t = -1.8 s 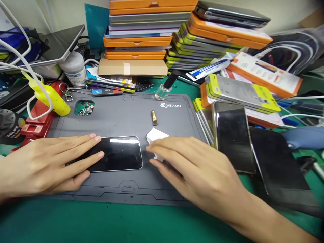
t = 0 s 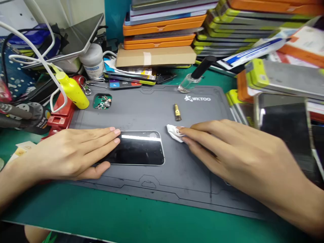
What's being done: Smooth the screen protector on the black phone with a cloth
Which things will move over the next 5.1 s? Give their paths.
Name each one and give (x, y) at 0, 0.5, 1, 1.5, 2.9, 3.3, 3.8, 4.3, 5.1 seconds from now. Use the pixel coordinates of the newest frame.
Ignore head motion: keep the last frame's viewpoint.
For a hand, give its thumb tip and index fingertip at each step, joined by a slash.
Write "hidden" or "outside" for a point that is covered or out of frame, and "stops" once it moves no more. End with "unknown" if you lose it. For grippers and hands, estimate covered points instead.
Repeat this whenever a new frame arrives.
white cleaning cloth: (175, 133) (173, 134) (172, 134) (173, 133) (174, 132) (176, 132) (160, 157) (154, 154) (124, 136)
clear screen protector: (129, 148) (129, 149) (129, 148) (128, 148) hidden (133, 139) (131, 136) (130, 133) (123, 122)
right hand: (187, 138)/(181, 132) (188, 141)/(178, 132) (188, 142)/(175, 135) (186, 141)/(178, 132) (187, 138)/(181, 130) (191, 136)/(183, 131) (174, 156)/(166, 151) (164, 185)/(151, 166) (130, 185)/(123, 143)

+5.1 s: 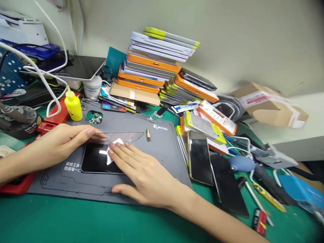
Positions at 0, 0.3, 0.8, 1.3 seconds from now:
white cleaning cloth: (114, 148) (132, 162) (123, 171) (129, 159)
clear screen protector: (116, 137) (115, 140) (116, 142) (117, 145)
right hand: (115, 192)/(112, 154) (134, 203)/(127, 167) (119, 221)/(114, 176) (130, 190)/(121, 163)

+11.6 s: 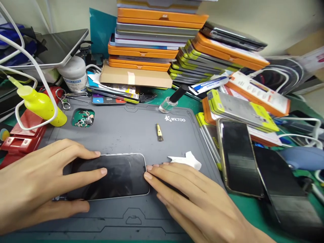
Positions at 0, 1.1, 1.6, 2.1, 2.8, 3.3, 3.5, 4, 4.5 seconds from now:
white cleaning cloth: (187, 161) (187, 161) (187, 161) (187, 161) (187, 161) (147, 190) (136, 198) (126, 208) (131, 197)
clear screen protector: (109, 175) (107, 177) (107, 177) (108, 176) (95, 189) stops
right hand: (171, 191)/(148, 180) (162, 191)/(143, 176) (166, 214)/(147, 201) (151, 213)/(140, 168) (166, 228)/(147, 193) (161, 194)/(150, 192) (147, 206)/(132, 203) (137, 213)/(111, 203) (143, 210)/(120, 201)

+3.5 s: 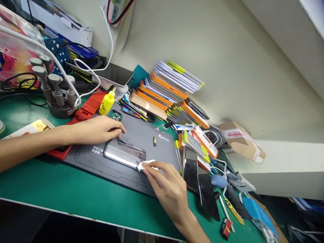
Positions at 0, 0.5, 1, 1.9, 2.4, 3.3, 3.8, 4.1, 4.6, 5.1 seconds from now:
white cleaning cloth: (144, 165) (141, 165) (142, 163) (138, 157) (135, 150) (133, 148) (123, 143) (129, 147) (139, 150) (139, 150)
left hand: (121, 132)/(124, 134) (122, 133)/(124, 135) (122, 133)/(125, 135) (121, 133)/(124, 135) (122, 132)/(125, 135) (120, 130)/(126, 133) (120, 123)/(124, 127) (122, 121)/(122, 125) (124, 122)/(121, 122) (124, 121)/(121, 121)
right hand: (149, 170)/(142, 165) (144, 172)/(136, 158) (146, 173)/(138, 161) (140, 165)/(133, 156) (140, 160)/(133, 151) (138, 157)/(130, 149) (128, 152)/(122, 144) (132, 159)/(126, 149) (177, 171)/(182, 151) (187, 158)/(197, 166)

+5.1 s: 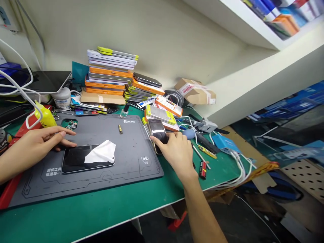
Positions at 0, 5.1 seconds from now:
right hand: (152, 136)/(165, 137) (181, 134)/(174, 136)

